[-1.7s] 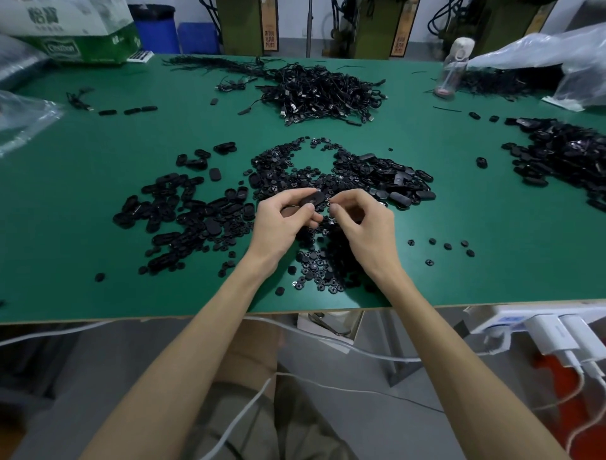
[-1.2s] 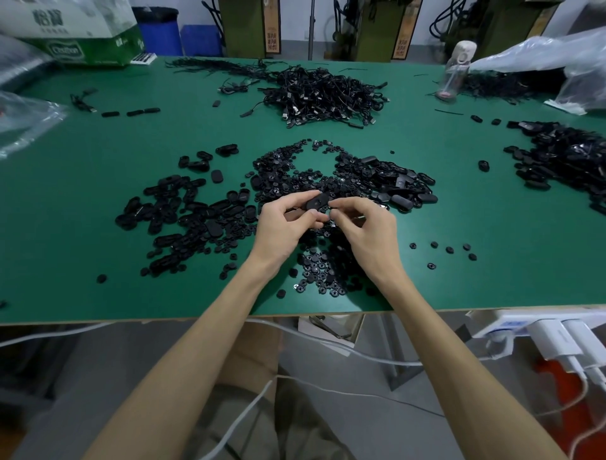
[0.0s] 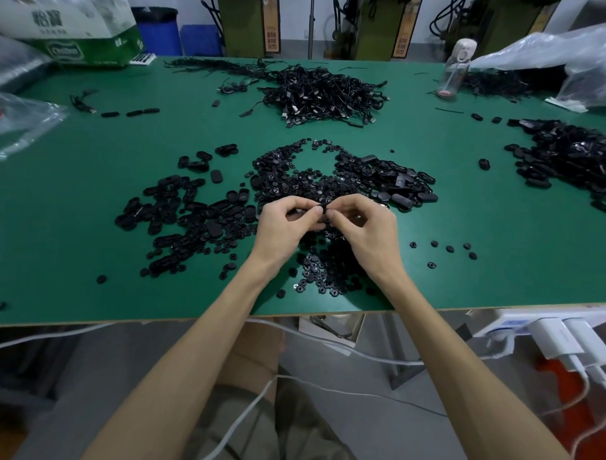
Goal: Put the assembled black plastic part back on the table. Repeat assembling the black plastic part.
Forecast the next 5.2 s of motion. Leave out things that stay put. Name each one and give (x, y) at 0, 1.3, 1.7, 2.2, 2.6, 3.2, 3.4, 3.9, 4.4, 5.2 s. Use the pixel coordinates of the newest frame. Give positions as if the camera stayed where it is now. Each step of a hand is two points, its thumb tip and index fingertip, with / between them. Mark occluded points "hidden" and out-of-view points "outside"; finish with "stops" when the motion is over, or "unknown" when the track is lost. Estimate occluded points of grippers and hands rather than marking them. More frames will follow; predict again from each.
black oval plastic shell: (320, 211) (312, 205) (322, 208) (315, 213) (321, 211) (375, 193) hidden hidden hidden hidden
black oval plastic shell: hidden hidden hidden hidden hidden hidden hidden hidden (298, 201) (310, 206)
small round black insert: hidden hidden hidden hidden hidden hidden hidden hidden (322, 221) (332, 204)
left hand: (319, 212)/(318, 209) (313, 208)/(307, 202) (320, 215)/(322, 203) (313, 220)/(321, 210) (320, 215)/(322, 208) (289, 207)/(305, 200) (214, 205)/(227, 184) (169, 207)/(168, 198) (303, 208)/(305, 203) (308, 215)/(313, 198)
right hand: (331, 213)/(330, 210) (326, 215)/(314, 201) (338, 207)/(328, 196) (329, 216)/(324, 208) (336, 213)/(321, 211) (386, 203)/(379, 191) (385, 202)/(391, 178) (314, 225)/(322, 198) (325, 223)/(325, 224) (337, 206)/(333, 202)

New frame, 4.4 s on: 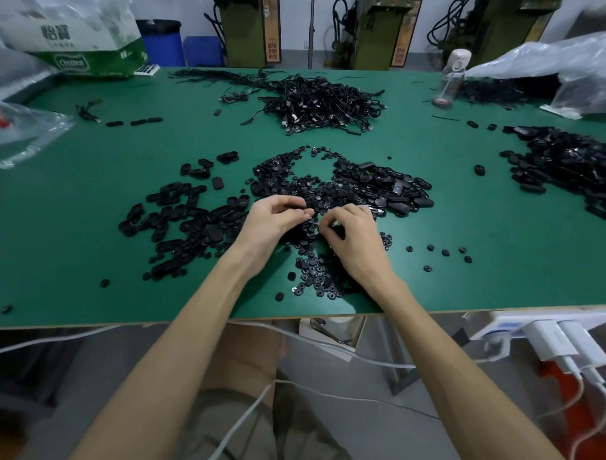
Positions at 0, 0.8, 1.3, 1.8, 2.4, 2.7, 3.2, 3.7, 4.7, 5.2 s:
black oval plastic shell: (296, 207) (309, 212) (316, 211) (319, 215) (323, 217) (327, 217) (322, 219) (319, 219) (313, 223) (318, 217)
small round black insert: (320, 226) (329, 209) (326, 209) hidden hidden hidden hidden hidden hidden hidden
left hand: (301, 213)/(304, 208) (306, 220)/(312, 204) (309, 214)/(314, 203) (316, 218)/(316, 211) (319, 225)/(319, 213) (318, 223)/(321, 214) (322, 226)/(321, 218) (318, 227)/(322, 215) (314, 228)/(320, 219) (315, 223)/(318, 213)
right hand: (323, 228)/(323, 229) (335, 211)/(331, 208) (332, 213)/(330, 209) (325, 221)/(324, 217) (328, 222)/(329, 218) (328, 221)/(336, 211) (325, 222)/(331, 222) (326, 221)/(330, 218) (323, 228)/(325, 225) (327, 224)/(329, 215)

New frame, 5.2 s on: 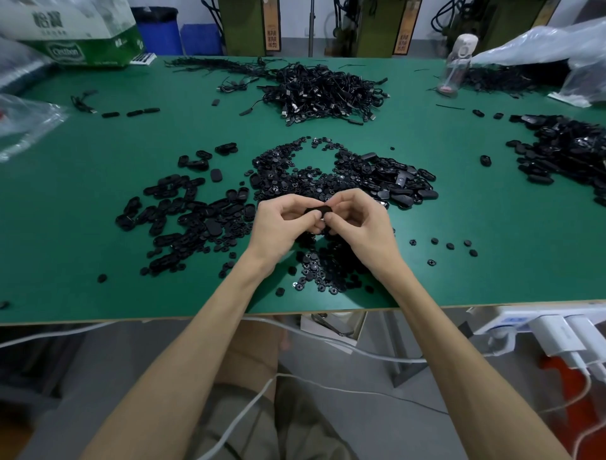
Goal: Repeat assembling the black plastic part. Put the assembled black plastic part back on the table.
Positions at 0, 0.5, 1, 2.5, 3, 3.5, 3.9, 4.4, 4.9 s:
small round black insert: hidden hidden hidden (326, 211) (327, 204) (338, 199) (333, 203) hidden hidden
left hand: (316, 216)/(318, 206) (314, 207)/(317, 195) (188, 207)/(195, 184) (297, 196)/(297, 192) (321, 202)/(321, 195) (316, 211)/(318, 195) (312, 211)/(317, 197) (318, 209)/(317, 198) (320, 210)/(319, 201)
right hand: (328, 217)/(330, 207) (338, 213)/(327, 205) (355, 205)/(362, 177) (327, 210)/(329, 209) (334, 207)/(331, 202) (345, 202)/(341, 196) (336, 207)/(337, 202) (333, 208)/(334, 203) (339, 208)/(330, 203)

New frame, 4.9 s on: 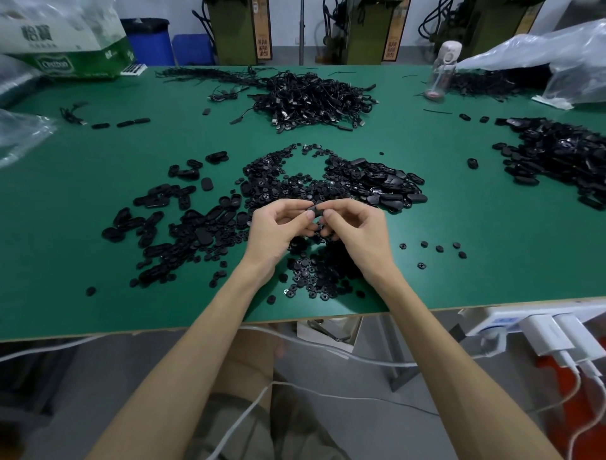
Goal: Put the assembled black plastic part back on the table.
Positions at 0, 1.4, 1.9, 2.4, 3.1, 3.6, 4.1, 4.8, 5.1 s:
black oval plastic shell: (315, 211) (318, 210) (317, 212) (319, 212) (321, 213) (312, 217) (312, 215) (379, 220) (410, 222)
left hand: (310, 216)/(309, 207) (311, 219)/(312, 209) (311, 220)/(312, 209) (315, 222)/(314, 210) (314, 221)/(315, 211) (311, 222)/(314, 213) (308, 220)/(312, 211) (287, 208)/(298, 197) (190, 211)/(203, 190)
right hand: (329, 214)/(319, 209) (329, 214)/(325, 206) (329, 214)/(325, 211) (326, 215)/(326, 212) (319, 217)/(328, 212) (324, 217)/(321, 214) (325, 221)/(321, 209) (362, 205)/(380, 176) (353, 210)/(357, 180)

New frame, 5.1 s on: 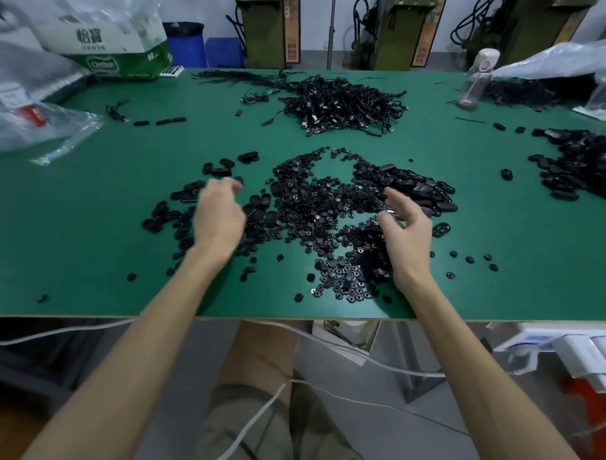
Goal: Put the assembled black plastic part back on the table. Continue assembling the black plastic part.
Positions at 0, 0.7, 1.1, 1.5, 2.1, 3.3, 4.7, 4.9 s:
black oval plastic shell: hidden (228, 194) (322, 204) (330, 220) (335, 226) (327, 218) (333, 215) (335, 214)
small round black insert: hidden (338, 234) (346, 219) (350, 216) (349, 216) (344, 218) (348, 216) (348, 212)
left hand: (224, 207)/(237, 188) (237, 195)/(232, 192) (327, 206)/(325, 201) (330, 215)/(329, 207) (337, 224)/(334, 213) (318, 212)/(316, 210) (329, 224)/(331, 210) (324, 222)/(331, 210)
right hand: (382, 215)/(388, 186) (340, 235)/(341, 233) (349, 220)/(349, 220) (354, 222)/(350, 213) (350, 223)/(350, 218) (347, 221)/(350, 219) (349, 221)/(354, 217) (350, 221)/(352, 212)

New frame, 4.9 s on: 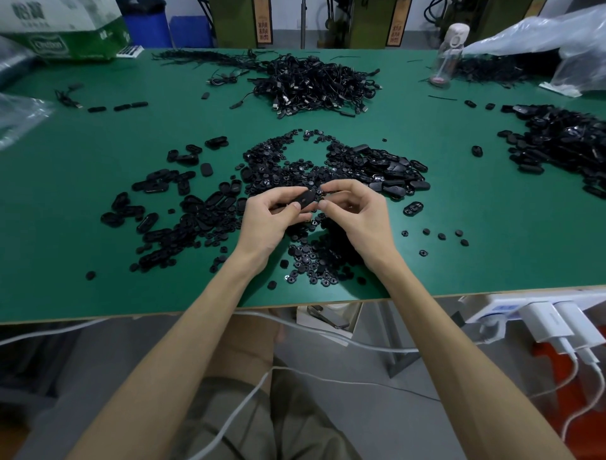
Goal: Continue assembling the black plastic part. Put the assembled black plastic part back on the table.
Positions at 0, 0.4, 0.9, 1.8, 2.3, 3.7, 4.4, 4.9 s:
black oval plastic shell: (307, 197) (311, 200) (314, 201) (305, 202) (312, 202) hidden (400, 202) (400, 202)
black oval plastic shell: hidden hidden hidden hidden hidden hidden (277, 192) (297, 199)
small round black insert: hidden hidden hidden hidden hidden hidden (312, 216) (323, 202)
left hand: (297, 207)/(303, 194) (307, 209)/(307, 195) (313, 212)/(312, 199) (299, 204)/(300, 193) (307, 211)/(309, 200) (217, 213)/(198, 207) (268, 189)/(279, 185) (294, 205)/(301, 194)
right hand: (322, 204)/(324, 194) (318, 207)/(321, 203) (321, 205)/(322, 202) (315, 210)/(303, 201) (323, 207)/(319, 199) (362, 194)/(384, 160) (314, 216)/(317, 215) (328, 202)/(324, 200)

